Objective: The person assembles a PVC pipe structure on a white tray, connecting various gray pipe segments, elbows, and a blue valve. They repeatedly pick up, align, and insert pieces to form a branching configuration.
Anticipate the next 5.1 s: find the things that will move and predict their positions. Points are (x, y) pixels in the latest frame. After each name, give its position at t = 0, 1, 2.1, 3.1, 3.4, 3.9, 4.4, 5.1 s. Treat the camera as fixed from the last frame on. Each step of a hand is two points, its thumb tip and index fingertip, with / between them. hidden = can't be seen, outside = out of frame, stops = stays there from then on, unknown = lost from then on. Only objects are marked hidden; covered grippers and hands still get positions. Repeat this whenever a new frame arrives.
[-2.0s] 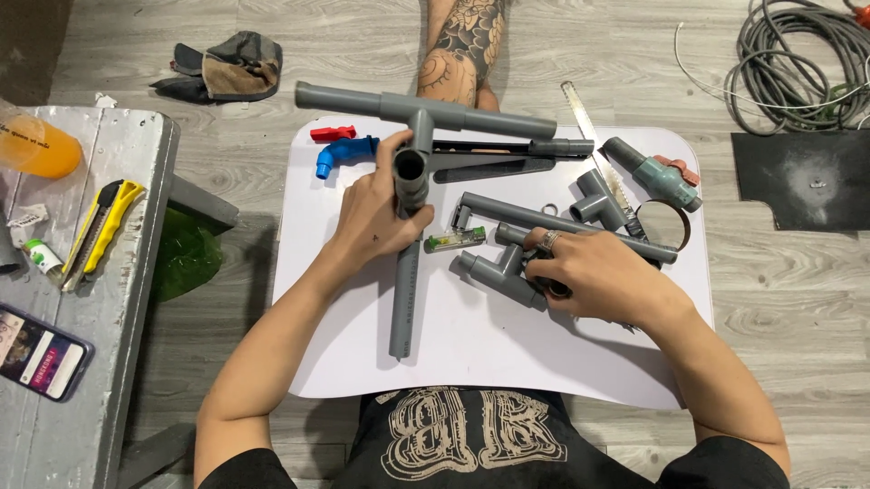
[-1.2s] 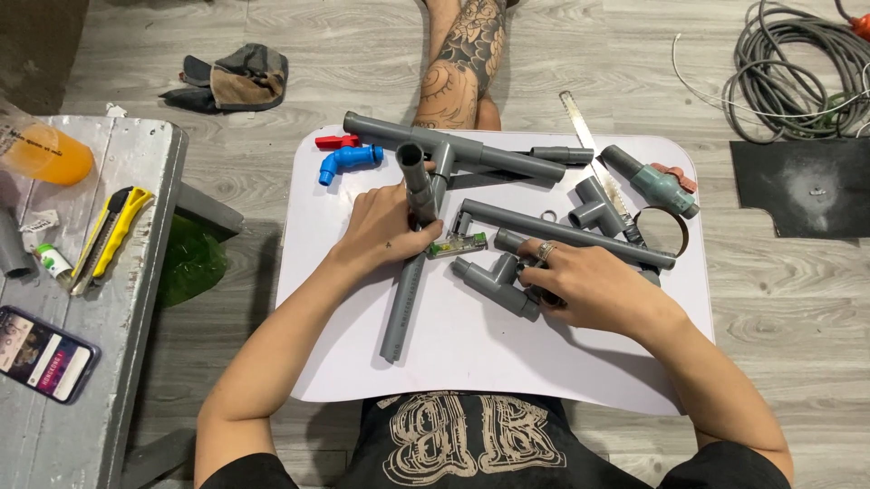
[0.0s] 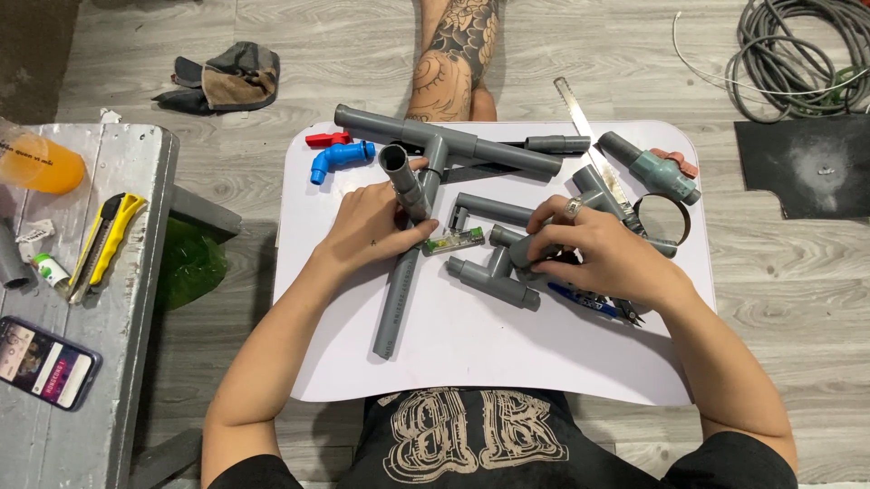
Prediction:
blue faucet valve with red handle: (340, 153) (340, 153) (365, 157) (410, 260) (456, 254) stops
gray PVC threaded adapter: (527, 251) (542, 221) (582, 193) (588, 234) (514, 265) stops
left hand: (433, 225)/(429, 180) (422, 213)/(392, 203) (371, 172)/(375, 148) (443, 276)/(452, 274) (478, 267)/(486, 249) (479, 268)/(490, 244) (479, 264)/(492, 246) (480, 270)/(485, 245)
right hand: (539, 269)/(536, 259) (552, 237)/(543, 224) (568, 216)/(577, 162) (572, 258)/(571, 218) (533, 280)/(529, 270) (519, 270)/(517, 265) (514, 272)/(528, 244) (514, 284)/(535, 242)

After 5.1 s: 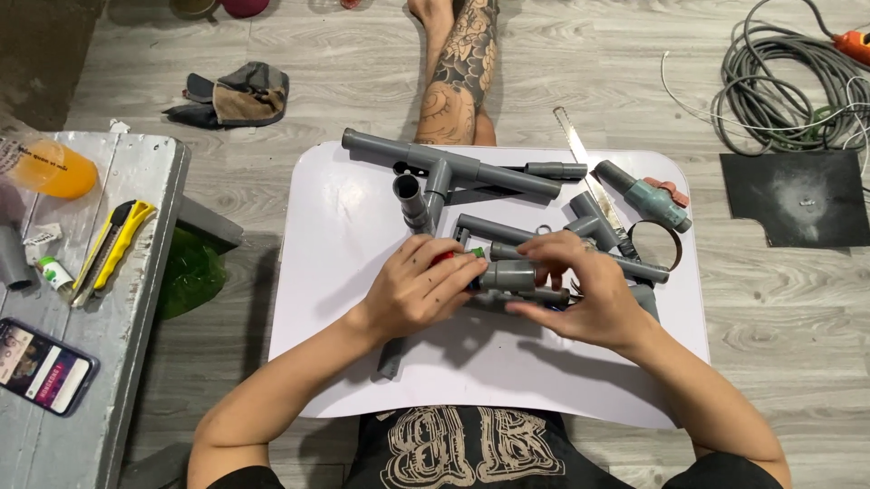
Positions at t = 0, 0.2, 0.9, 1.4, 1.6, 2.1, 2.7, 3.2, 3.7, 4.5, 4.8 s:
blue faucet valve with red handle: (453, 266) (453, 267) (452, 266) (453, 272) (455, 275) (459, 280) (460, 283) (465, 285) (459, 287) stops
gray PVC threaded adapter: (510, 276) (510, 280) (508, 276) (507, 275) (507, 277) (509, 285) (510, 287) (513, 286) (512, 290) (515, 297) (510, 301)
left hand: (480, 285)/(485, 261) (479, 285)/(486, 262) (477, 285)/(486, 259) (472, 288)/(487, 253) (472, 291)/(487, 254) (478, 295)/(495, 259) (481, 296)/(494, 260) (484, 299)/(500, 259) (475, 288)/(500, 264) (479, 290)/(506, 282) (471, 299)/(514, 289)
right hand: (513, 299)/(534, 259) (517, 291)/(529, 262) (517, 300)/(526, 246) (525, 292)/(529, 256) (521, 291)/(528, 252) (511, 316)/(521, 249) (509, 304)/(517, 269) (510, 301)/(515, 271) (511, 304)/(516, 273) (503, 317)/(519, 277) (503, 319)/(532, 300)

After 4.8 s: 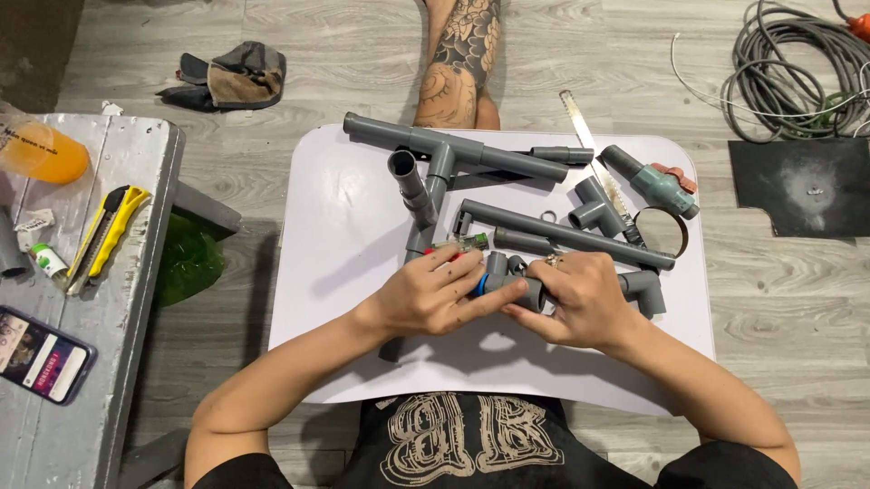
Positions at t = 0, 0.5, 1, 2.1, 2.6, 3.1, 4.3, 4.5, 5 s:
branching gray PVC pipe assembly: (435, 190) (435, 190) (435, 190) (435, 190) (431, 195) (437, 203) (466, 223) (459, 223) (413, 211)
blue faucet valve with red handle: (465, 278) (459, 267) (487, 313) (607, 245) (681, 178) (717, 203) (734, 213) (721, 211) (670, 200)
gray PVC threaded adapter: (517, 289) (527, 272) (534, 308) hidden (598, 175) (644, 178) (664, 198) (654, 197) (600, 181)
left hand: (478, 286)/(522, 276) (488, 276)/(473, 241) (514, 312)/(499, 304) (436, 228)/(387, 185) (444, 218)/(441, 172) (446, 232)/(438, 169) (419, 230)/(427, 163) (449, 218)/(410, 146) (412, 195)/(376, 126)
right hand: (509, 307)/(539, 288) (520, 288)/(523, 253) (534, 284)/(547, 297) (592, 234)/(597, 234) (614, 169)/(608, 155) (639, 208)/(654, 161) (632, 203)/(640, 176) (618, 204)/(624, 173) (583, 211)/(595, 145)

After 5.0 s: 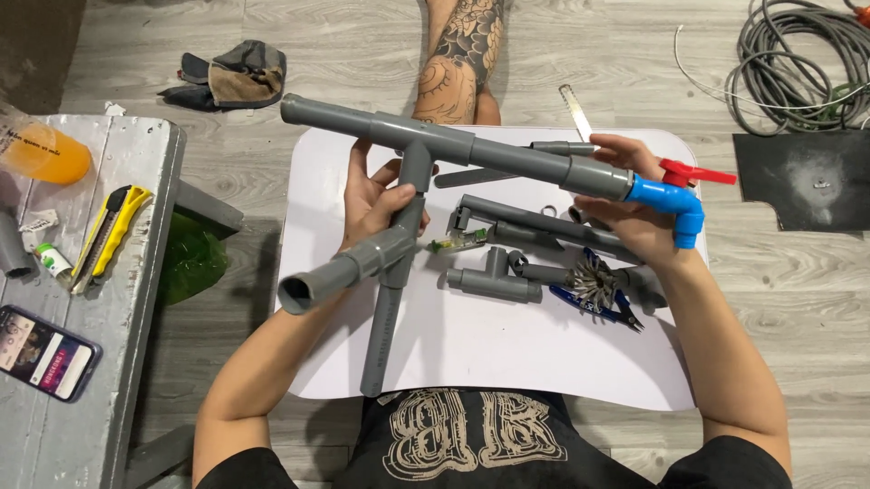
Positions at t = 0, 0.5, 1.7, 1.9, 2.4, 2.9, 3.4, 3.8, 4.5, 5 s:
branching gray PVC pipe assembly: (408, 211) (398, 201) (394, 255) (395, 258) (396, 256) (356, 220) (362, 195) (371, 204) stops
blue faucet valve with red handle: (670, 197) (644, 185) (620, 213) (620, 213) (622, 212) (494, 12) (500, 69) (543, 130) (550, 154) (551, 154)
gray PVC threaded adapter: (598, 178) (575, 168) (553, 209) (553, 209) (555, 208) (434, 61) (453, 89) (490, 134) (499, 153) (500, 152)
short stepped gray PVC pipe connector: (561, 147) (561, 147) (561, 147) (561, 147) (561, 147) (561, 147) (561, 147) (561, 147) (561, 147) (583, 142)
left hand: (407, 193)/(371, 124) (394, 180)/(371, 121) (404, 202)/(434, 178) (405, 200)/(433, 179) (406, 197)/(435, 177) (307, 152)/(340, 117) (324, 122)/(359, 132) (363, 121)/(379, 159) (373, 130)/(383, 159) (362, 122)/(383, 155)
right hand: (581, 209)/(594, 141) (661, 164)/(625, 143) (614, 206)/(564, 184) (612, 204)/(561, 182) (614, 201)/(562, 179) (634, 199)/(602, 169) (498, 353)/(477, 338) (552, 237)/(550, 237) (586, 174)/(588, 165) (572, 177)/(581, 167)

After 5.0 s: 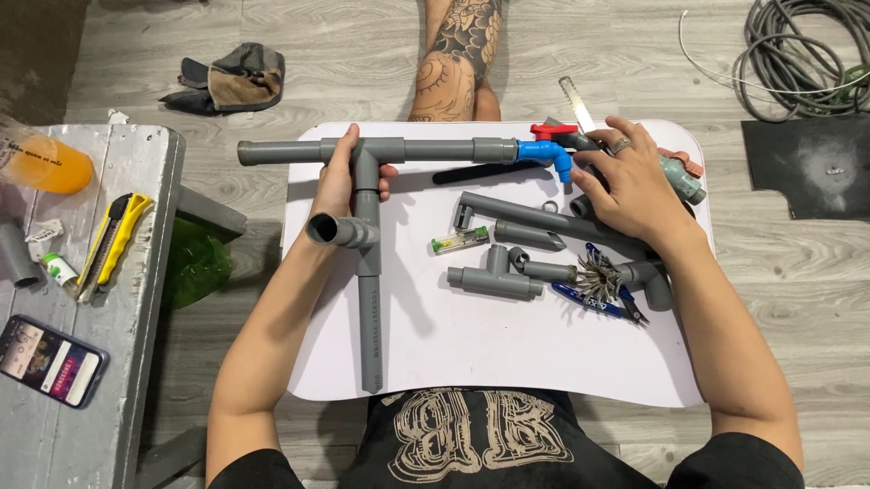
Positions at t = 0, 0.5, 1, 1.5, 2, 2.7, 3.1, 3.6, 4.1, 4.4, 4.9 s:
branching gray PVC pipe assembly: (366, 211) (362, 203) (374, 199) (376, 201) (383, 205) stops
blue faucet valve with red handle: (546, 149) (526, 129) (542, 135) (548, 142) (551, 146) (545, 145) (548, 140) (547, 141) (549, 138) (548, 138) (555, 139)
gray PVC threaded adapter: (495, 149) (478, 133) (493, 136) (499, 142) stops
short stepped gray PVC pipe connector: (574, 137) (575, 142) (555, 163) (553, 173) (557, 173) (589, 147) (589, 148) (590, 151) (587, 150) (587, 148) (618, 146)
left hand: (354, 125)/(378, 156) (336, 123)/(372, 152) (362, 134)/(376, 165) (394, 163)/(367, 196) (400, 169)/(368, 202) (314, 197)/(388, 176) (411, 224)/(390, 231) (407, 215)/(390, 229) (410, 211)/(396, 224) (409, 223)/(407, 193) (370, 220)/(386, 158)
right hand: (569, 172)/(579, 162) (603, 163)/(595, 157) (576, 171)/(570, 163) (579, 179)/(573, 169) (578, 176)/(576, 163) (608, 157)/(613, 134) (602, 152)/(605, 135) (596, 156)/(600, 137) (601, 154)/(602, 135) (604, 154)/(603, 133) (623, 151)/(630, 122)

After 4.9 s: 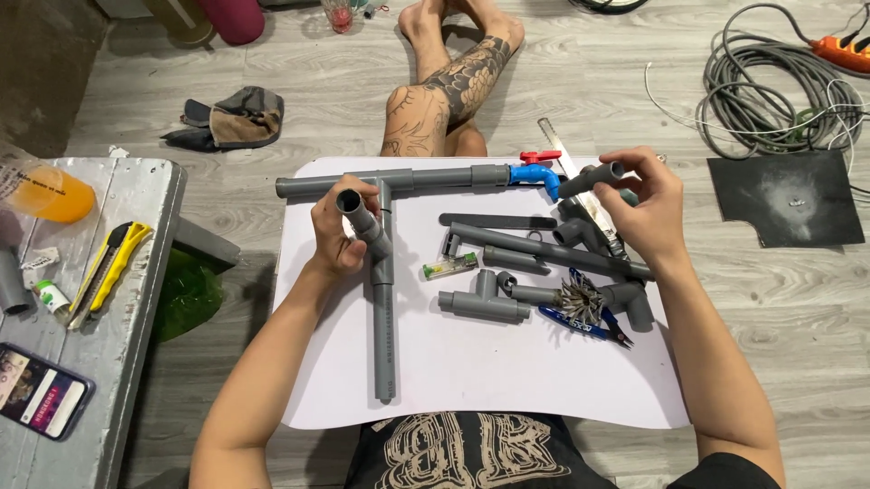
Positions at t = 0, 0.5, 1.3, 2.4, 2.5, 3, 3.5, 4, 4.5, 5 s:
short stepped gray PVC pipe connector: (590, 179) (618, 178) (590, 192) (588, 210) (586, 208) stops
left hand: (366, 248)/(380, 191) (381, 253)/(392, 197) (382, 252)/(394, 198) (376, 238)/(388, 198) (390, 236)/(390, 204) (389, 235)/(390, 221) (391, 236)/(392, 223) (392, 257)/(392, 250) stops
right hand: (597, 184)/(602, 159) (606, 179)/(615, 159) (575, 197)/(573, 170) (568, 217)/(583, 202) (567, 215)/(581, 200) (563, 211)/(574, 195) stops

